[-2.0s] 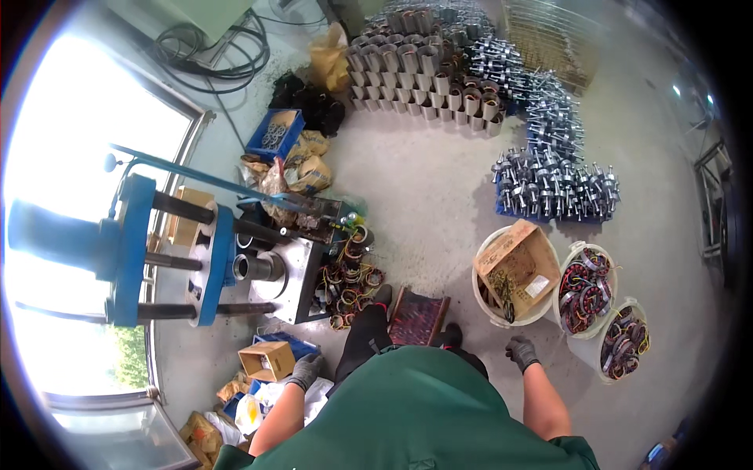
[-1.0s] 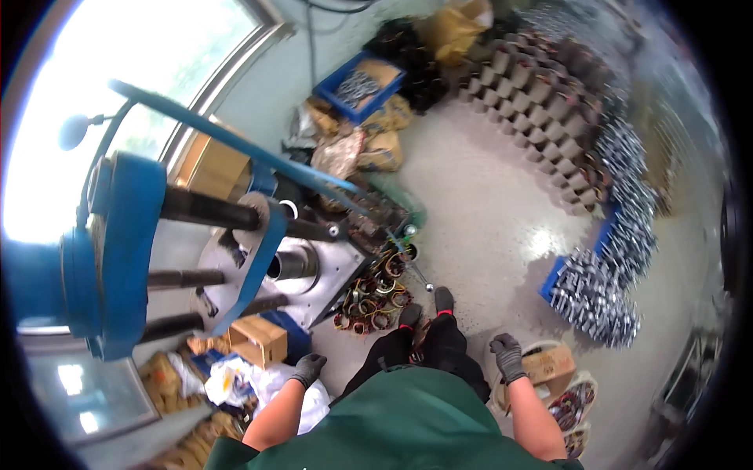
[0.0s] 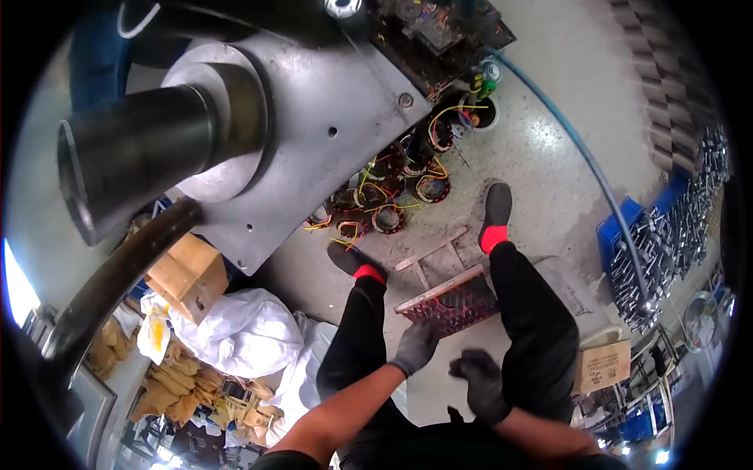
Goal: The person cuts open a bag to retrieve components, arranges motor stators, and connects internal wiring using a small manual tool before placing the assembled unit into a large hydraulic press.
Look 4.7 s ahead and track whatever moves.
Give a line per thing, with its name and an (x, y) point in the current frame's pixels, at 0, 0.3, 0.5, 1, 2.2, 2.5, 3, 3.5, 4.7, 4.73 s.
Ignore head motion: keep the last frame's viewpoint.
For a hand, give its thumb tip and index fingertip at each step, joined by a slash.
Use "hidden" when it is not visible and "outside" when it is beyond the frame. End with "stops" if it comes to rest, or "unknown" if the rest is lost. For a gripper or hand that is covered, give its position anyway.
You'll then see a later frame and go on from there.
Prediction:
folding stool with woven seat: (448, 301) (455, 306) (451, 301) (413, 243) hidden hidden hidden hidden hidden hidden
printed cardboard box: (602, 365) hidden hidden hidden (585, 373) (588, 361) (589, 351) (588, 356) hidden hidden
black scissors: hidden hidden hidden hidden hidden hidden (546, 349) (623, 397) (268, 299) (270, 301)
left hand: (437, 338)/(436, 327) (437, 298)/(443, 282) (442, 294)/(441, 291) (430, 220)/(429, 206) (416, 204)/(419, 186) (409, 223)/(410, 199) (421, 219)/(424, 195) (426, 240)/(429, 218) (294, 286)/(288, 271) (296, 289)/(288, 274)
right hand: (462, 366)/(462, 356) (430, 253)/(425, 241) (436, 238)/(439, 227) (427, 238)/(420, 221) (615, 363)/(614, 350) (569, 363)/(569, 354) (548, 349)/(552, 341) (623, 412)/(627, 409) (307, 295)/(303, 297) (307, 301)/(304, 300)

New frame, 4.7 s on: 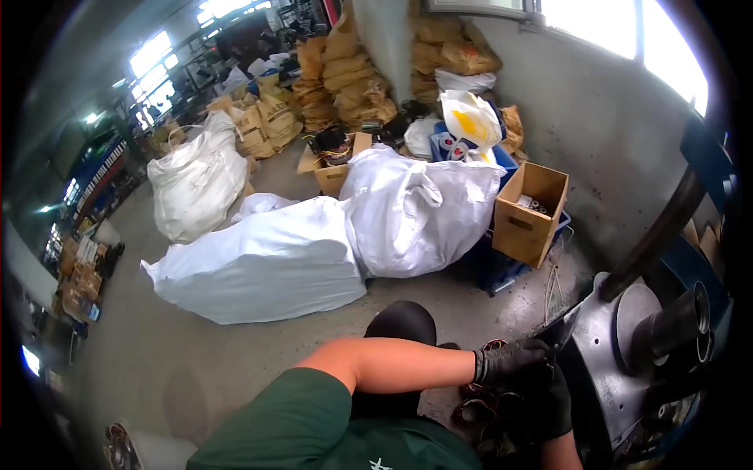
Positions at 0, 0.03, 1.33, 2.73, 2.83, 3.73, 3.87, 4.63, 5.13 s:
black scissors: (553, 333) (551, 333) (366, 276) (364, 269) (362, 270) (341, 233) (342, 228) (343, 214) (342, 203)
left hand: (544, 355)/(553, 354) (538, 354)/(547, 351) (321, 231)/(314, 211) (312, 221)/(311, 212) (311, 221)/(310, 213) (315, 225)/(311, 216) (319, 227)/(314, 215) (328, 227)/(320, 215) (332, 229)/(323, 215)
right hand: (551, 372)/(538, 362) (543, 369)/(532, 360) (354, 274)/(360, 275) (358, 277)/(364, 273) (357, 277)/(363, 271) (331, 225)/(335, 237) (334, 223)/(338, 239) (338, 214)/(346, 233) (334, 199)/(342, 215)

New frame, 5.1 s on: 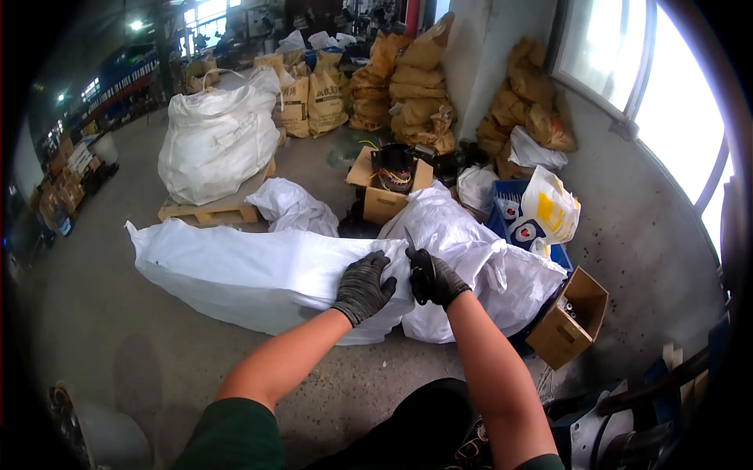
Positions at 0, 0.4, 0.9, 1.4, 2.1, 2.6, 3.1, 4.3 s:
black scissors: (415, 258) (436, 278) (456, 331) (419, 327) (399, 324) hidden hidden (374, 354)
long white woven sack: (277, 280) (272, 276) (285, 275) (290, 286) (281, 286) (267, 285) (261, 285) (288, 275)
left hand: (391, 280)/(383, 259) (392, 290)/(388, 263) (390, 299)/(401, 297) (388, 322)/(395, 317) (382, 336)/(405, 326) (378, 343)/(385, 338) (372, 353)/(381, 349) (367, 354)/(366, 349)
right hand: (408, 250)/(409, 270) (423, 290)/(421, 287) (475, 344)/(471, 329) (431, 332)/(431, 326) (402, 339)/(412, 334) (395, 341)/(396, 345) (393, 350)/(396, 349) (373, 319)/(380, 313)

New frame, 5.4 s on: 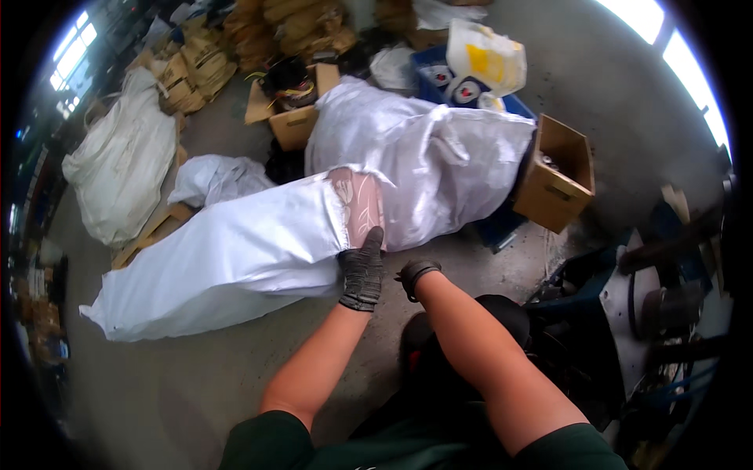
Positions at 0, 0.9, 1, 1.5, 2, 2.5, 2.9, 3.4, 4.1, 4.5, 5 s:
black scissors: (406, 282) (516, 390) (524, 398) (556, 429) hidden hidden hidden hidden hidden hidden hidden
pink floral wrapper: (359, 206) (455, 212) (494, 190) (597, 363) (578, 402) (580, 404) (598, 392) (593, 396) (573, 309) (459, 245) (465, 280)
steel cylindrical sleeve: (359, 206) (462, 217) (503, 196) (606, 370) (585, 403) (587, 405) (603, 392) (590, 402) (576, 337) (472, 259) (477, 290)
left hand: (378, 230)/(368, 225) (466, 224)/(460, 203) (510, 211)/(504, 183) (610, 380)/(619, 359) (592, 402)/(601, 385) (591, 405)/(602, 380) (582, 378)/(589, 367) (600, 357)/(599, 349) (568, 327)/(583, 317) (462, 264)/(461, 258) (461, 294)/(462, 282)
right hand: (405, 271)/(404, 259) (560, 431)/(562, 431) (565, 429)/(569, 431) (561, 427)/(566, 426) (589, 407)/(572, 414) (607, 413)/(597, 400) (628, 411)/(624, 398) (628, 407)/(625, 394) (601, 398)/(609, 389) (604, 384)/(605, 377) (533, 306)/(536, 266)

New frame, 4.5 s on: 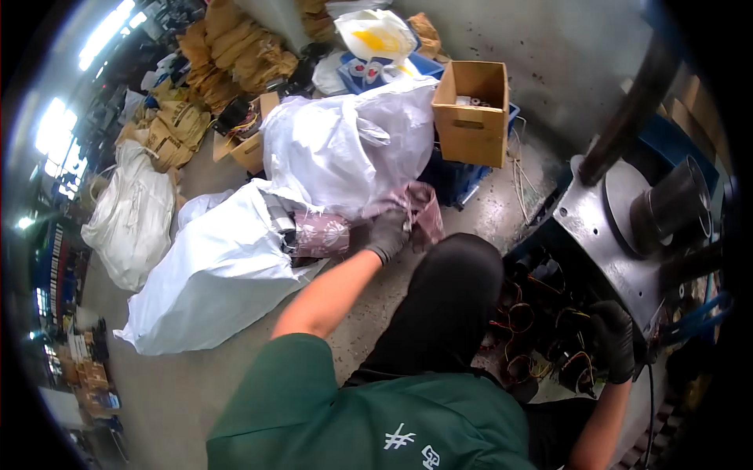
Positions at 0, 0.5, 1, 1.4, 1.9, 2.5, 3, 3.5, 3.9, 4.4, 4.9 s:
pink floral wrapper: (412, 211) (416, 240) (438, 224) (425, 216) (435, 220) (431, 229) (434, 232) (433, 234) (434, 234) (424, 223) (429, 243)
steel cylindrical sleeve: (418, 220) (424, 248) (405, 254) stops
mauve patterned wrapper: (321, 234) (321, 234) (324, 232) (344, 250) (365, 315) (367, 315) (366, 307) (360, 319) (387, 350) (397, 289) (392, 239)
steel cylindrical sleeve: (321, 234) (321, 234) (323, 232) (344, 249) (365, 317) (367, 318) (363, 317) (366, 329) (391, 350) hidden hidden
left hand: (407, 227)/(406, 221) (404, 253)/(402, 241) (325, 236)/(315, 229) (328, 272)/(327, 261) (366, 332)/(376, 312) (353, 319)/(356, 307) (358, 299)/(354, 280) (343, 301)/(348, 302) (381, 350)/(382, 349) (388, 291)/(389, 281) (378, 212)/(393, 201)
right hand: (594, 317)/(594, 309) (446, 240)/(445, 200) (429, 209)/(435, 200) (430, 201)/(430, 187) (437, 206)/(436, 190) (430, 213)/(431, 198) (431, 220)/(432, 203) (423, 218)/(431, 203) (425, 219)/(432, 204) (422, 204)/(424, 195) (410, 209)/(413, 196)

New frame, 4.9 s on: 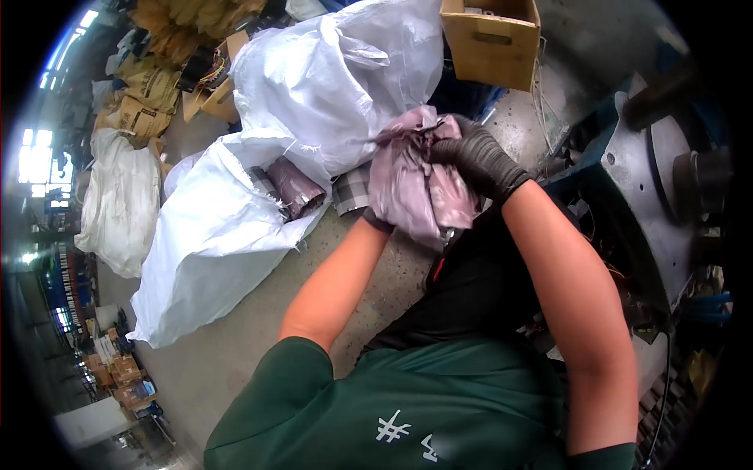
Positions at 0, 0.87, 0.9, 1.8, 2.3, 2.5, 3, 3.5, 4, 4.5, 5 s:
pink floral wrapper: (451, 188) (453, 142) (456, 141) (445, 144) (448, 151) (453, 150) (441, 151) (444, 150) (451, 183) (461, 128) (449, 135)
mauve patterned wrapper: (402, 182) (422, 118) (426, 117) (412, 121) (416, 125) (424, 123) (410, 124) (411, 127) (401, 149) (435, 79) (425, 83)
grey plaid wrapper: (352, 190) (375, 207) (384, 208) (367, 197) (377, 191) (385, 190) (379, 241) (375, 200) (351, 159) (407, 105) (400, 112)
steel cylindrical sleeve: (352, 193) (375, 207) (384, 208) (367, 197) (377, 191) (385, 190) (378, 241) (374, 202) (376, 192) (377, 180) (377, 180)
plaid-wrapped cylinder: (264, 184) (264, 184) (264, 184) (264, 184) (264, 184) (264, 184) (264, 184) (264, 184) (264, 184) (267, 189) (332, 212)
left hand: (382, 148)/(399, 132) (357, 225)/(359, 220) (362, 226)/(363, 220) (330, 169)/(324, 163) (376, 196)/(369, 163) (379, 192)/(378, 166) (373, 229)/(368, 201) (367, 221)/(367, 210) (434, 151)/(435, 128) (283, 168)/(272, 167) (332, 228)/(339, 214)
right hand: (424, 147)/(425, 128) (462, 104)/(478, 84) (459, 104)/(475, 84) (449, 111)/(462, 83) (447, 111)/(463, 87) (453, 110)/(468, 87) (444, 108)/(462, 86) (447, 111)/(458, 87) (428, 133)/(418, 134) (478, 92)/(489, 83) (463, 90)/(472, 79)

